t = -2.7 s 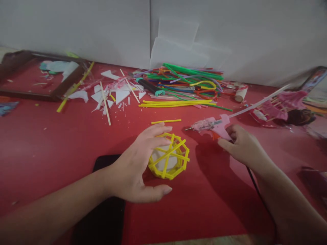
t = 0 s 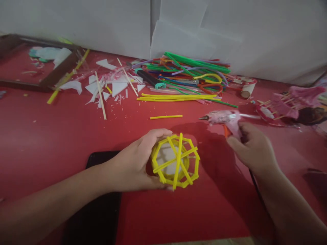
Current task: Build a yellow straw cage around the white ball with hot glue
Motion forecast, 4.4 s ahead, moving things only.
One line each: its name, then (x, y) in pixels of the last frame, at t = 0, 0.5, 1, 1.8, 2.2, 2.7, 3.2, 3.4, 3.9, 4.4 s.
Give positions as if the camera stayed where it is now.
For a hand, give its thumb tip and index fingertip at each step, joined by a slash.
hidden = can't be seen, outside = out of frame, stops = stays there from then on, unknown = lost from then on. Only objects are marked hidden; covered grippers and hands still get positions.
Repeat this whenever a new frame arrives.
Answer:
yellow straw cage with white ball: (175, 161) (167, 147) (169, 149) (170, 151) (170, 152) (170, 152) (170, 152) (170, 152) (170, 152) (172, 151)
pink hot glue gun: (227, 120) (231, 135) (236, 160) (227, 161) (226, 161) (226, 161) (227, 161) (227, 161) (226, 161) (229, 121)
left hand: (171, 192)/(173, 135) (166, 171)/(165, 125) (167, 171)/(169, 129) (169, 173)/(170, 130) (170, 175)/(172, 129) (169, 174)/(172, 129) (169, 175)/(173, 130) (169, 174)/(172, 130) (170, 175)/(171, 130) (173, 182)/(169, 125)

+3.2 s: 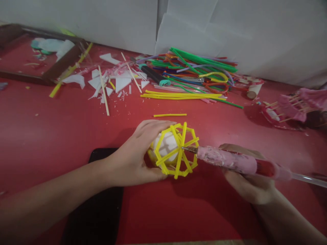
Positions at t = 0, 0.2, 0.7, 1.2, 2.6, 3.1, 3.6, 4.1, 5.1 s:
yellow straw cage with white ball: (174, 150) (174, 150) (174, 151) (176, 149) (180, 155) stops
pink hot glue gun: (234, 162) (233, 162) (232, 162) (236, 122) (223, 125) stops
short yellow straw: (171, 115) (171, 115) (171, 115) (171, 115) (196, 135) (190, 149) (185, 148) (184, 150) (184, 151)
left hand: (173, 174)/(179, 128) (172, 173)/(178, 128) (173, 174)/(177, 128) (176, 181)/(174, 123) (169, 126)/(163, 131) (163, 140)/(159, 146) (151, 138)/(155, 145) (151, 141)/(153, 146) (151, 141)/(154, 147)
right hand: (224, 167)/(225, 169) (224, 167)/(225, 169) (225, 167)/(226, 170) (227, 136)/(240, 151) (218, 140)/(217, 141) (211, 151)/(215, 157) (215, 152)/(213, 157) (211, 154)/(209, 159) (212, 155)/(209, 161)

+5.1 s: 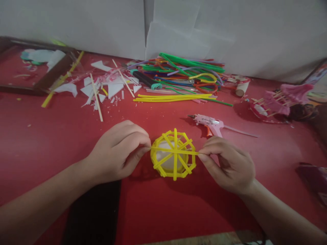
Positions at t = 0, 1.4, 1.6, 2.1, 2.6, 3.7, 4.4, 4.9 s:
left hand: (145, 144)/(147, 150) (147, 148)/(148, 152) (148, 148)/(149, 151) (147, 149)/(150, 153) (108, 96)/(117, 93) (166, 190)/(169, 152) (166, 195)/(169, 154) (167, 194)/(170, 150)
right hand: (202, 153)/(200, 159) (199, 154)/(199, 159) (198, 154)/(199, 158) (199, 153)/(199, 158) (201, 154)/(198, 152) (201, 164)/(189, 153) (197, 170)/(182, 154) (196, 173)/(182, 152)

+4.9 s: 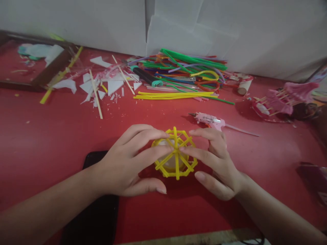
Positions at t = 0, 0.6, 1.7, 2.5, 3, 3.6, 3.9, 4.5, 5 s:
yellow straw cage with white ball: (175, 154) (175, 154) (173, 148) (173, 148) (173, 147) (169, 148) (159, 144) (161, 146) (163, 151)
short yellow straw: (175, 150) (175, 150) (173, 144) (174, 145) (173, 145) (170, 145) (160, 139) (160, 143) (161, 147)
left hand: (167, 192)/(171, 149) (168, 188)/(170, 150) (149, 140)/(151, 119) (149, 155)/(163, 124) (148, 158)/(159, 126) (162, 167)/(154, 115) (157, 175)/(140, 126) (152, 173)/(143, 128) (149, 171)/(151, 139)
right hand: (197, 171)/(182, 150) (198, 171)/(184, 152) (200, 154)/(195, 140) (202, 160)/(197, 149) (197, 162)/(195, 146) (193, 157)/(190, 140) (201, 151)/(192, 144) (186, 154)/(182, 151) (191, 155)/(181, 154)

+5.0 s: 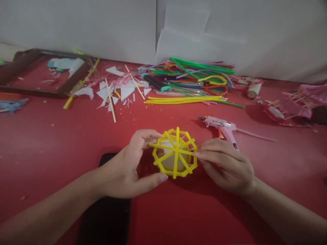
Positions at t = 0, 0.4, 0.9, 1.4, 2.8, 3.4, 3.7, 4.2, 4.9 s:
yellow straw cage with white ball: (175, 154) (176, 154) (177, 155) (179, 158) (178, 158) (178, 156) (180, 152) (182, 157) (184, 166)
short yellow straw: (173, 149) (176, 151) (177, 152) (178, 155) (177, 155) (177, 153) (180, 148) (181, 153) (187, 164)
left hand: (162, 173)/(163, 141) (151, 146)/(153, 137) (152, 146)/(157, 141) (154, 152)/(158, 145) (149, 155)/(158, 154) (166, 181)/(167, 149) (169, 181)/(168, 146) (172, 195)/(169, 144) (177, 227)/(180, 161)
right hand: (203, 158)/(193, 156) (205, 158)/(194, 156) (207, 159)/(194, 157) (207, 158)/(194, 157) (206, 156)/(194, 156) (209, 159)/(195, 156) (206, 172)/(196, 155) (204, 182)/(193, 154) (206, 191)/(193, 168)

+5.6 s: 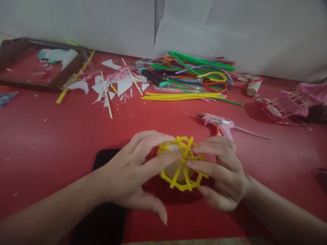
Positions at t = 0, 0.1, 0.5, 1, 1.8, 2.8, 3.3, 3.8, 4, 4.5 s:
short yellow straw: (184, 161) (184, 161) (184, 160) (184, 161) (184, 161) (184, 161) (179, 158) (183, 168) stops
left hand: (172, 224)/(176, 156) (172, 223)/(177, 156) (171, 227)/(177, 154) (171, 227)/(176, 152) (168, 232)/(176, 150) (161, 157)/(161, 131) (149, 169)/(167, 135) (157, 174)/(174, 147) (154, 185)/(179, 166) (174, 231)/(185, 172)
right hand: (201, 184)/(190, 166) (202, 186)/(191, 167) (218, 148)/(222, 150) (216, 150)/(224, 152) (207, 147)/(212, 147) (202, 160)/(198, 147) (193, 196)/(187, 161) (200, 197)/(183, 155) (209, 189)/(188, 151) (230, 141)/(215, 133)

